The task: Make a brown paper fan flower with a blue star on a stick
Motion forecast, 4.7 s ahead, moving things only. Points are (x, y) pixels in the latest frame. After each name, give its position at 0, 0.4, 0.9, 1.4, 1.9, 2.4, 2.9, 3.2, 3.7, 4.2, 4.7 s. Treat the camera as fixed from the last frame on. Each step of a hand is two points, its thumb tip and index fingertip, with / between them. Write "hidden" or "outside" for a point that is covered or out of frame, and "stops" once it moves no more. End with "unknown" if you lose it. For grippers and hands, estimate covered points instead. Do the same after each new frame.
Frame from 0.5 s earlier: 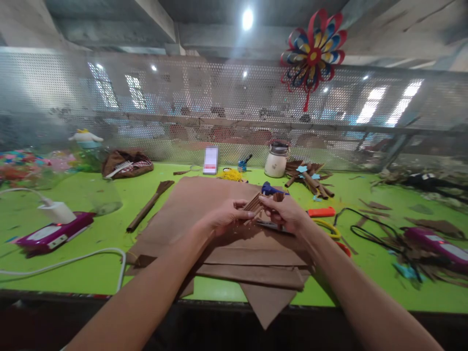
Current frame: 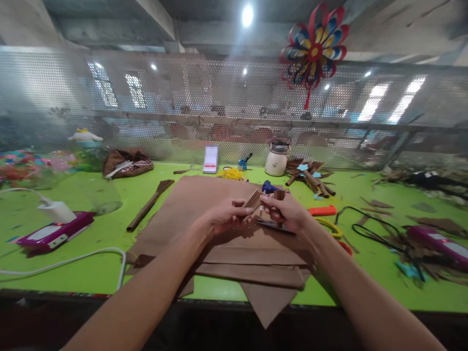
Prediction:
pleated brown paper strip: (252, 202) (252, 201) (252, 221) (247, 205) (246, 202) (243, 196) (248, 194) (247, 193) (247, 191) (251, 194) (253, 197)
pleated brown paper strip: (279, 196) (273, 199) (266, 208) (269, 202) (271, 203) hidden hidden hidden (281, 196) stops
left hand: (255, 211)/(257, 211) (257, 217)/(262, 207) (254, 202)/(256, 197) (242, 189)/(238, 191) (237, 187)/(234, 188) (245, 200)/(244, 191) (243, 194)/(242, 191) (245, 195)/(243, 193) (248, 199)/(246, 189) (255, 205)/(251, 193) (254, 206)/(251, 195)
right hand: (263, 198)/(267, 204) (258, 204)/(264, 206) (255, 215)/(264, 220) (257, 210)/(260, 212) (260, 205)/(259, 207) (261, 204)/(256, 207) (264, 202)/(257, 206) (263, 198)/(260, 198) (264, 197)/(263, 196) (263, 197)/(266, 189) (264, 199)/(264, 186)

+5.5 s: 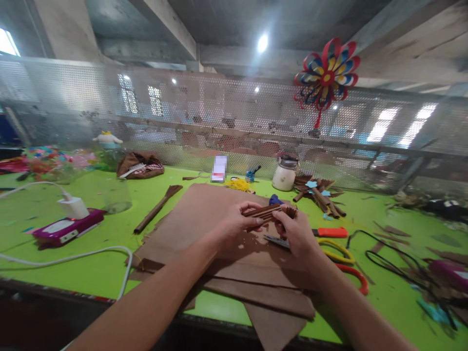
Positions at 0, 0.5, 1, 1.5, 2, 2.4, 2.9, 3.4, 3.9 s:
pleated brown paper strip: (263, 212) (263, 212) (265, 214) (265, 215) (265, 213) (265, 213) (259, 214) (258, 206) (252, 205)
pleated brown paper strip: (289, 214) (290, 214) (290, 213) (289, 214) (290, 214) (289, 214) (283, 226) (290, 213) (277, 220)
left hand: (268, 222)/(265, 211) (265, 217)/(264, 216) (264, 214)/(264, 218) (262, 213)/(263, 217) (263, 216)/(261, 216) (262, 218)/(262, 217) (258, 220)/(261, 196) (262, 213)/(263, 212) (259, 213)/(257, 211)
right hand: (273, 211)/(278, 219) (273, 210)/(279, 219) (274, 213)/(277, 219) (275, 213)/(279, 218) (276, 211)/(280, 218) (275, 214)/(273, 215) (272, 215)/(273, 217) (274, 214)/(273, 211) (260, 219)/(262, 225)

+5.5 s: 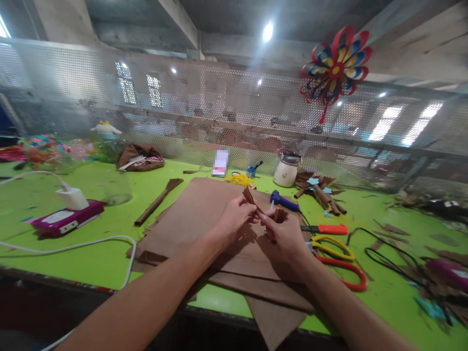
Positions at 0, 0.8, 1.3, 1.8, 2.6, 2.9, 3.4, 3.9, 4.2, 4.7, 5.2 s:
pleated brown paper strip: (252, 203) (250, 210) (252, 209) (247, 206) (249, 201) (249, 201) (243, 195) (250, 199) (250, 199) stops
pleated brown paper strip: (278, 217) (272, 221) (276, 218) (277, 217) (255, 234) stops
large scissors with red and yellow handles: (316, 252) (316, 252) (316, 252) (316, 252) (316, 252) (316, 249) (325, 253) (308, 238) (303, 242) (304, 244) (305, 246)
left hand: (257, 210)/(257, 204) (246, 203)/(248, 205) (250, 208)/(252, 208) (246, 204)/(247, 204) (247, 199)/(247, 200) (246, 198)/(246, 198) (238, 193)/(240, 192) (248, 197)/(248, 199) (248, 198)/(249, 200) stops
right hand: (261, 215)/(262, 221) (257, 220)/(259, 228) (260, 220)/(262, 224) (263, 217)/(265, 218) (300, 193)/(298, 197) (335, 262)/(317, 243) (342, 259)/(326, 239) (313, 253)/(304, 229) (308, 254)/(298, 233) (310, 256)/(297, 235) (312, 257)/(298, 235)

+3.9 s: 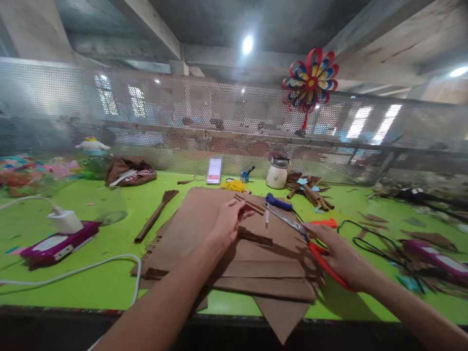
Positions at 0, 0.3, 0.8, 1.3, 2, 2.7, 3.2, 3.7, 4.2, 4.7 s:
pleated brown paper strip: (249, 204) (249, 204) (251, 206) (252, 206) (253, 206) (254, 208) (254, 208) (255, 210) stops
large scissors with red and yellow handles: (305, 234) (301, 238) (302, 240) (303, 241) (301, 238) (298, 237) (296, 237) (291, 237) stops
left hand: (247, 202)/(248, 204) (248, 203)/(248, 205) (248, 205)/(248, 207) (249, 205)/(250, 207) (252, 206)/(254, 207) (254, 209)/(257, 208) (255, 209)/(255, 208) (254, 211)/(253, 211) stops
right hand: (311, 247)/(300, 227) (306, 249)/(296, 231) (308, 251)/(295, 234) (310, 251)/(295, 233) (307, 247)/(293, 232) (304, 246)/(293, 229) (304, 247)/(291, 231) (297, 246)/(286, 232) stops

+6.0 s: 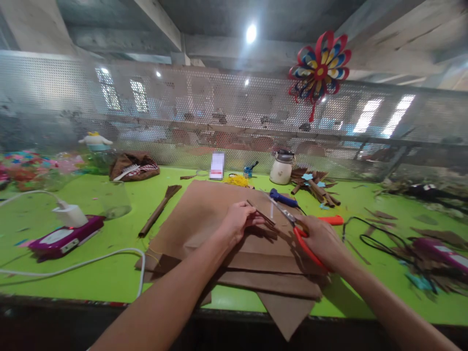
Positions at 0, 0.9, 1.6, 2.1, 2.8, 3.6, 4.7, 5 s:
pleated brown paper strip: (260, 213) (234, 199) (249, 194) (245, 195) stops
pleated brown paper strip: (262, 232) (262, 232) (263, 209) (270, 206) (272, 201) stops
large scissors with red and yellow handles: (296, 224) (314, 240) (319, 238) stops
left hand: (258, 211)/(256, 210) (246, 200)/(244, 198) (257, 194)/(261, 202) (263, 201)/(260, 206) (262, 197)/(259, 199) stops
right hand: (297, 230)/(289, 221) (290, 230)/(285, 226) (273, 215)/(276, 229) (279, 203)/(275, 211) (284, 199)/(280, 197) (284, 201)/(280, 194) (286, 201)/(281, 193) (288, 202)/(282, 195)

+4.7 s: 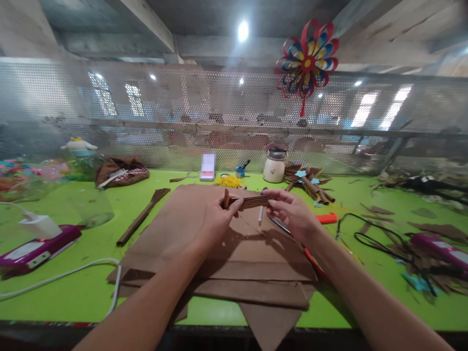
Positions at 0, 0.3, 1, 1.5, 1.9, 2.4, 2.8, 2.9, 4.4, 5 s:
pleated brown paper strip: (227, 199) (227, 199) (224, 198) (226, 199) (230, 201) (235, 205) (238, 209) (238, 209) (231, 204) (227, 201)
pleated brown paper strip: (254, 202) (256, 202) (255, 202) (256, 202) (256, 205) (257, 209) (256, 215) (256, 215) (251, 213) (251, 208)
left hand: (244, 200)/(243, 203) (245, 200)/(244, 204) (242, 199)/(243, 199) (244, 199)/(242, 200) (247, 202)/(247, 209) (252, 207)/(250, 219) (256, 215)/(254, 219) (256, 216)/(254, 220) (252, 205)/(255, 214) (247, 204)/(246, 211)
right hand: (270, 203)/(266, 194) (272, 204)/(267, 196) (271, 205)/(263, 193) (272, 204)/(264, 196) (269, 202)/(264, 196) (264, 209)/(262, 202) (260, 214)/(258, 200) (259, 215)/(257, 200) (252, 219)/(247, 200) (264, 200)/(262, 200)

